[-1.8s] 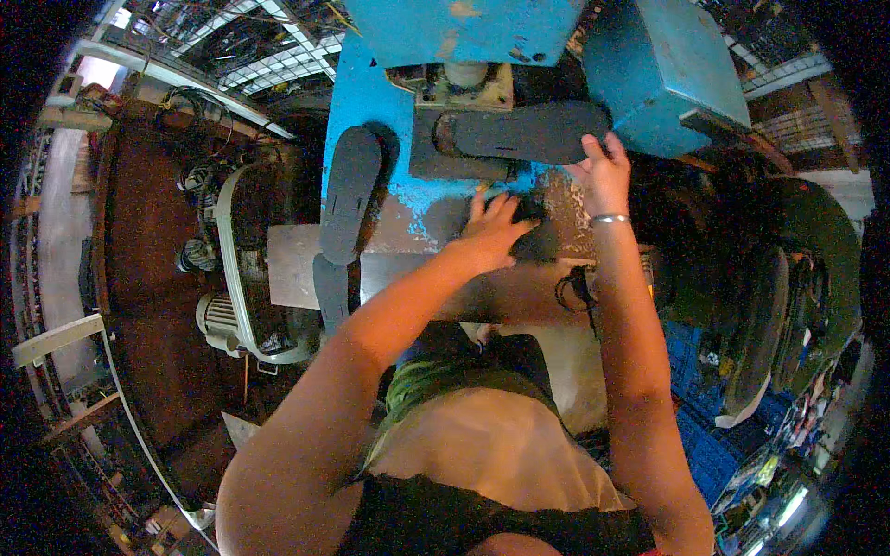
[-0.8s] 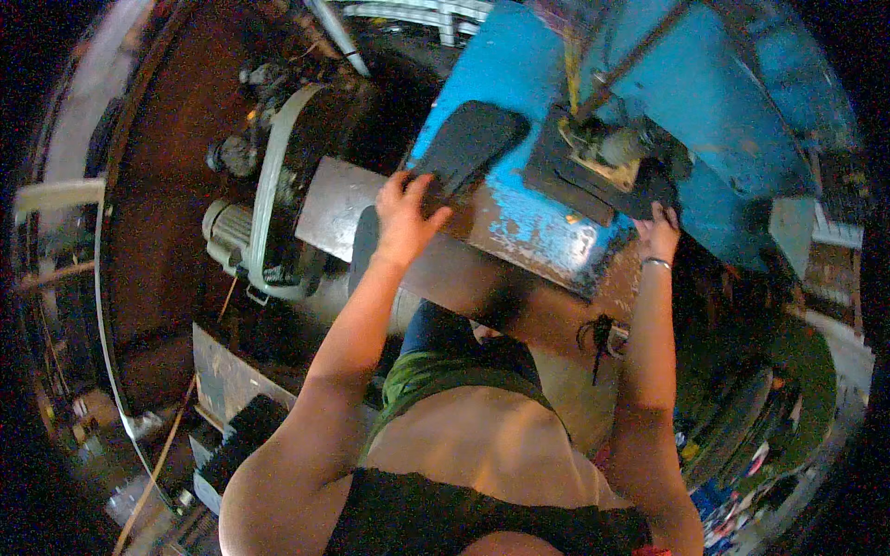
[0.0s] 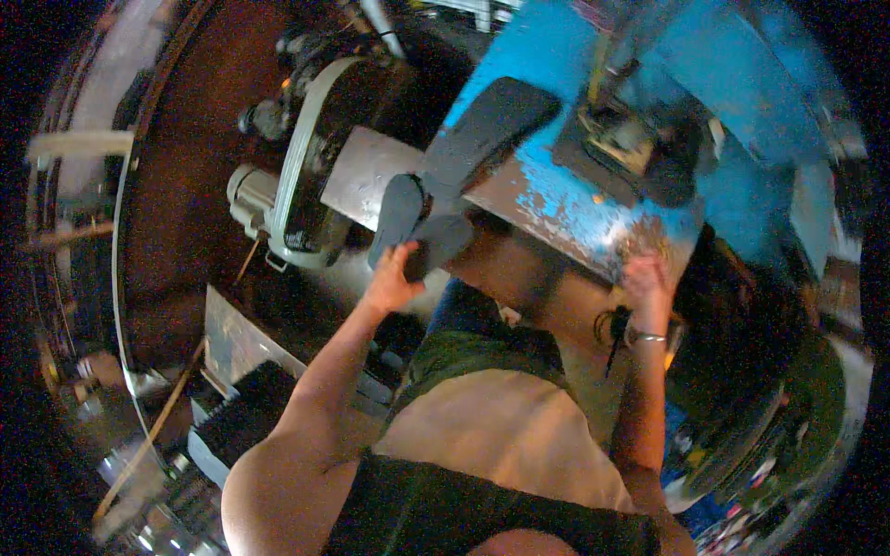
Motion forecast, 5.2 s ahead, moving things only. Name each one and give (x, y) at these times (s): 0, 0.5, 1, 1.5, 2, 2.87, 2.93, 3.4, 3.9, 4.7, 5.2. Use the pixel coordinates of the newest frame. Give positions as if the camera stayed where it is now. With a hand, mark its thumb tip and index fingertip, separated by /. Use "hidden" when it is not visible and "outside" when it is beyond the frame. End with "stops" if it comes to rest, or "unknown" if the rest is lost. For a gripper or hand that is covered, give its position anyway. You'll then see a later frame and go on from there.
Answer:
dark flip-flop sole: (642, 170) (642, 170) (642, 170) (642, 170) (625, 167) (577, 247) (576, 246) (546, 237) (487, 122) stops
dark flip-flop sole: (435, 243) (656, 406) (626, 411) (625, 411) (684, 431) (634, 169) (633, 172) (630, 181) (641, 182) (636, 163) (636, 163)
dark flip-flop sole: (396, 217) (396, 217) (396, 217) (396, 217) (396, 217) (396, 217) (396, 217) (396, 217) (443, 249) (517, 300) (638, 442)
left hand: (419, 285)/(414, 244) (543, 314)/(581, 282) (548, 319)/(588, 297) (546, 314)/(585, 291) (628, 238)/(663, 218) (527, 264)/(563, 239) (523, 263)/(558, 239) (489, 272)/(509, 235) (454, 183)/(436, 149) (481, 335)/(507, 294) (543, 308)/(573, 276)
right hand: (645, 261)/(646, 252) (654, 427)/(658, 427) (627, 430)/(628, 437) (625, 432)/(626, 438) (673, 462)/(676, 466) (672, 194)/(680, 198) (671, 196)/(680, 198) (673, 203)/(682, 205) (677, 202)/(686, 206) (578, 322)/(574, 311) (642, 460)/(637, 467)

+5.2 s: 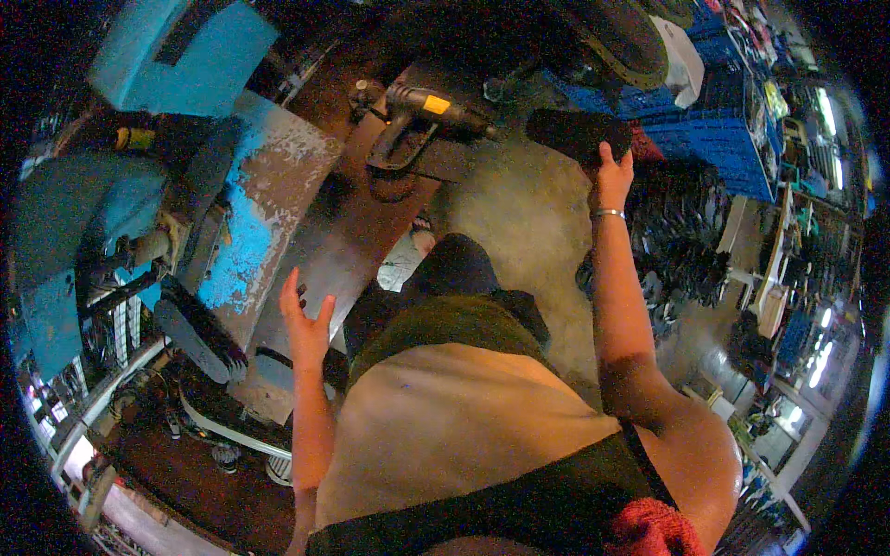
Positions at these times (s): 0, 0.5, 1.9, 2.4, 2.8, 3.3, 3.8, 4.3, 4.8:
dark flip-flop sole: (206, 188) (206, 188) (258, 222) (266, 285) (236, 338) (187, 332) (193, 341) stops
dark flip-flop sole: (577, 135) (549, 147) (192, 163) (218, 178) (228, 176) (228, 162) (231, 153) (202, 197) (202, 197)
dark flip-flop sole: (274, 370) (274, 370) (274, 370) (274, 370) (274, 370) (274, 370) (292, 361) (341, 302) (564, 134)
left hand: (331, 299)/(296, 269) (335, 302)/(308, 271) (298, 214)/(284, 176) (299, 315)/(265, 295) (282, 366)/(247, 363) (232, 338)/(206, 346) (324, 358)/(292, 371) (364, 344)/(327, 319) (324, 299)/(290, 271)
right hand: (596, 139)/(612, 141) (573, 151)/(581, 147) (223, 106)/(230, 90) (232, 138)/(246, 122) (243, 131)/(251, 117) (239, 125)/(256, 107) (241, 119)/(262, 113) (340, 255)/(348, 236) (594, 139)/(607, 129)

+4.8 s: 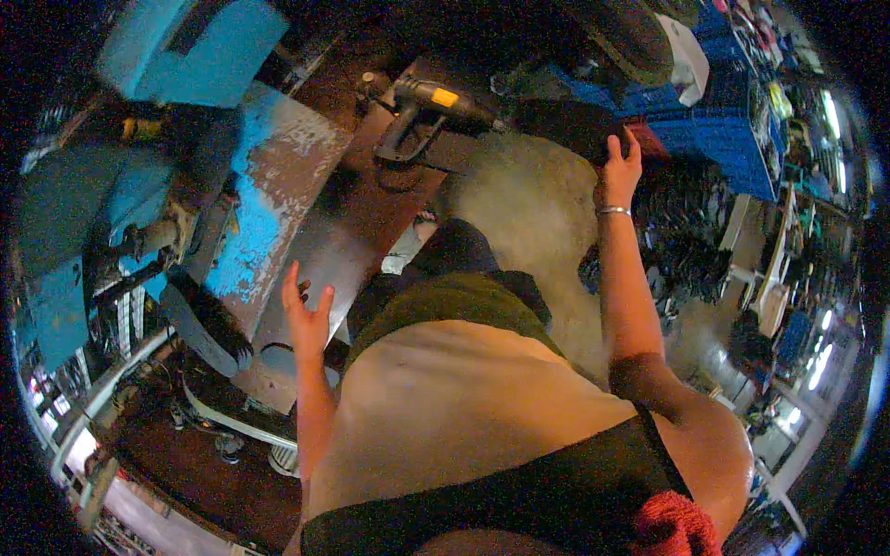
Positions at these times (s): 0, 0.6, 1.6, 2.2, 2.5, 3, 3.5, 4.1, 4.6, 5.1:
dark flip-flop sole: (209, 181) (209, 181) (207, 205) (278, 248) (277, 270) (193, 326) stops
dark flip-flop sole: (570, 128) (556, 139) (408, 78) (217, 177) (228, 170) (230, 170) (234, 154) (210, 171) stops
dark flip-flop sole: (278, 357) (278, 357) (278, 357) (278, 357) (278, 357) (278, 357) (301, 348) (365, 237) (539, 139) (549, 138)
left hand: (330, 288)/(297, 260) (334, 310)/(307, 284) (244, 175)/(218, 147) (310, 276)/(281, 246) (314, 301)/(282, 282) (239, 332)/(213, 342) (338, 343)/(306, 354) (366, 299)/(339, 262) (335, 281)/(306, 249) (345, 287)/(316, 257)
right hand: (600, 134)/(612, 125) (590, 144)/(604, 140) (497, 64)/(510, 45) (236, 123)/(250, 101) (248, 121)/(263, 98) (248, 116)/(262, 99) (255, 104)/(264, 87) (372, 211)/(376, 196) (569, 132)/(575, 134) (578, 133)/(583, 133)

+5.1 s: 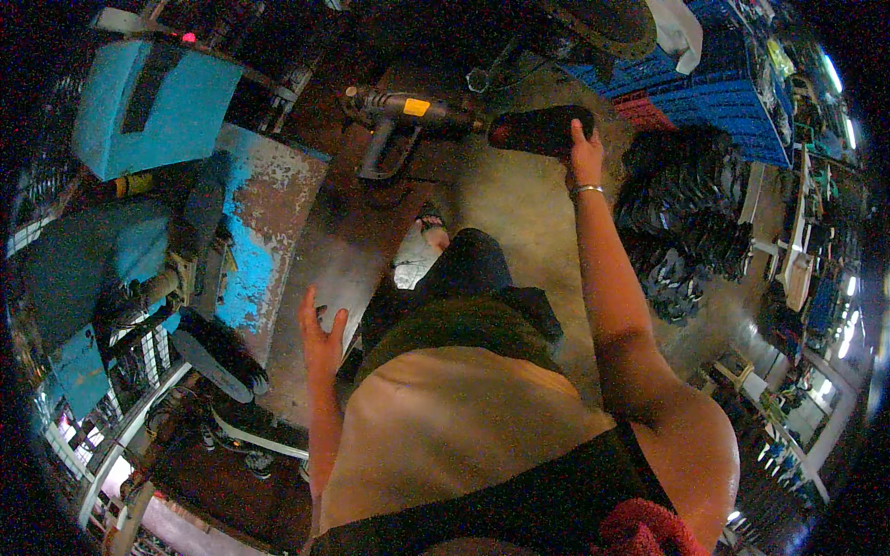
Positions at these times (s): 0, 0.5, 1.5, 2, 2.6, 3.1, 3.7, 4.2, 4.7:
dark flip-flop sole: (203, 211) (203, 211) (280, 269) (279, 272) (281, 266) (283, 268) (205, 376) (217, 367) (217, 367)
dark flip-flop sole: (540, 131) (531, 128) (186, 241) (204, 230) (206, 231) (197, 240) stops
left hand: (343, 312)/(311, 286) (334, 304)/(301, 279) (317, 287)/(275, 258) (312, 300)/(269, 278) (309, 302)/(270, 278) (307, 302)/(272, 278) (251, 380)/(228, 396) (359, 388)/(337, 395) (460, 365)/(451, 364)
right hand: (568, 121)/(575, 120) (555, 117)/(579, 111) (203, 174)/(210, 158) (224, 164)/(230, 152) (218, 177)/(224, 164) (218, 161)/(242, 146) (259, 153)/(271, 151) (257, 145)/(273, 148) (251, 140)/(268, 143)

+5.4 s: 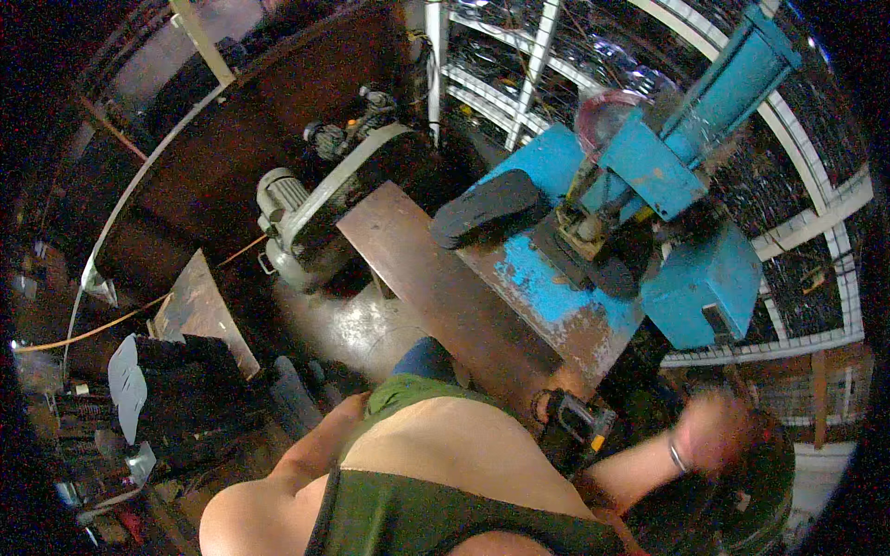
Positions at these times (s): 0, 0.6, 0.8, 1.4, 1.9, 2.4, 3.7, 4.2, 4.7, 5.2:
dark flip-flop sole: (595, 264) (595, 264) (595, 264) (594, 272) (502, 285) (497, 215) hidden hidden hidden hidden
stack of dark flip-flop soles: (487, 213) (487, 213) (487, 213) (487, 213) (487, 213) (496, 218) (499, 241) (462, 314) (352, 367) (131, 409)
left hand: (375, 412)/(377, 399) (404, 367)/(402, 352) (387, 377)/(384, 364) (409, 289)/(407, 284) (411, 224)/(418, 222) (460, 229)/(458, 214) (453, 231)/(489, 189) (438, 320)/(427, 266) (329, 392)/(307, 362) (166, 473)/(164, 458)
right hand: (739, 417)/(736, 421) (645, 555)/outside outside (616, 291)/(609, 301) (556, 277)/(564, 276) (532, 206)/(544, 218) (499, 292)/(548, 263) (536, 330)/(535, 289) (398, 332)/(380, 307) (181, 283)/(180, 273)

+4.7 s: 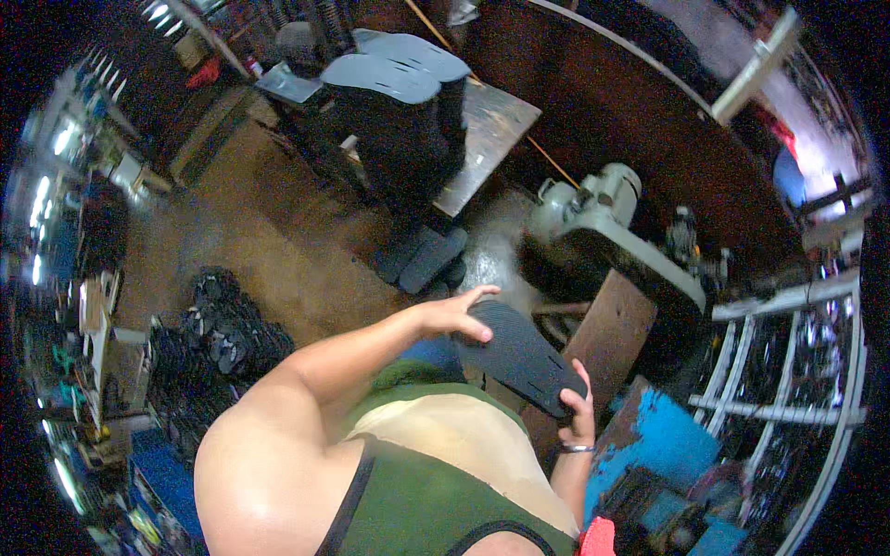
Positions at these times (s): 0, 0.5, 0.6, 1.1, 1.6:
stack of dark flip-flop soles: (517, 356) (390, 80) (358, 39) (393, 39) (390, 40)
left hand: (490, 341)/(501, 295) (322, 146)/(336, 135) (300, 90)/(312, 83) (349, 49)/(349, 57) (349, 52)/(341, 67)
right hand: (563, 396)/(572, 361) (580, 149)/(576, 135) (542, 147)/(540, 137) (493, 159)/(490, 161) (471, 186)/(471, 198)

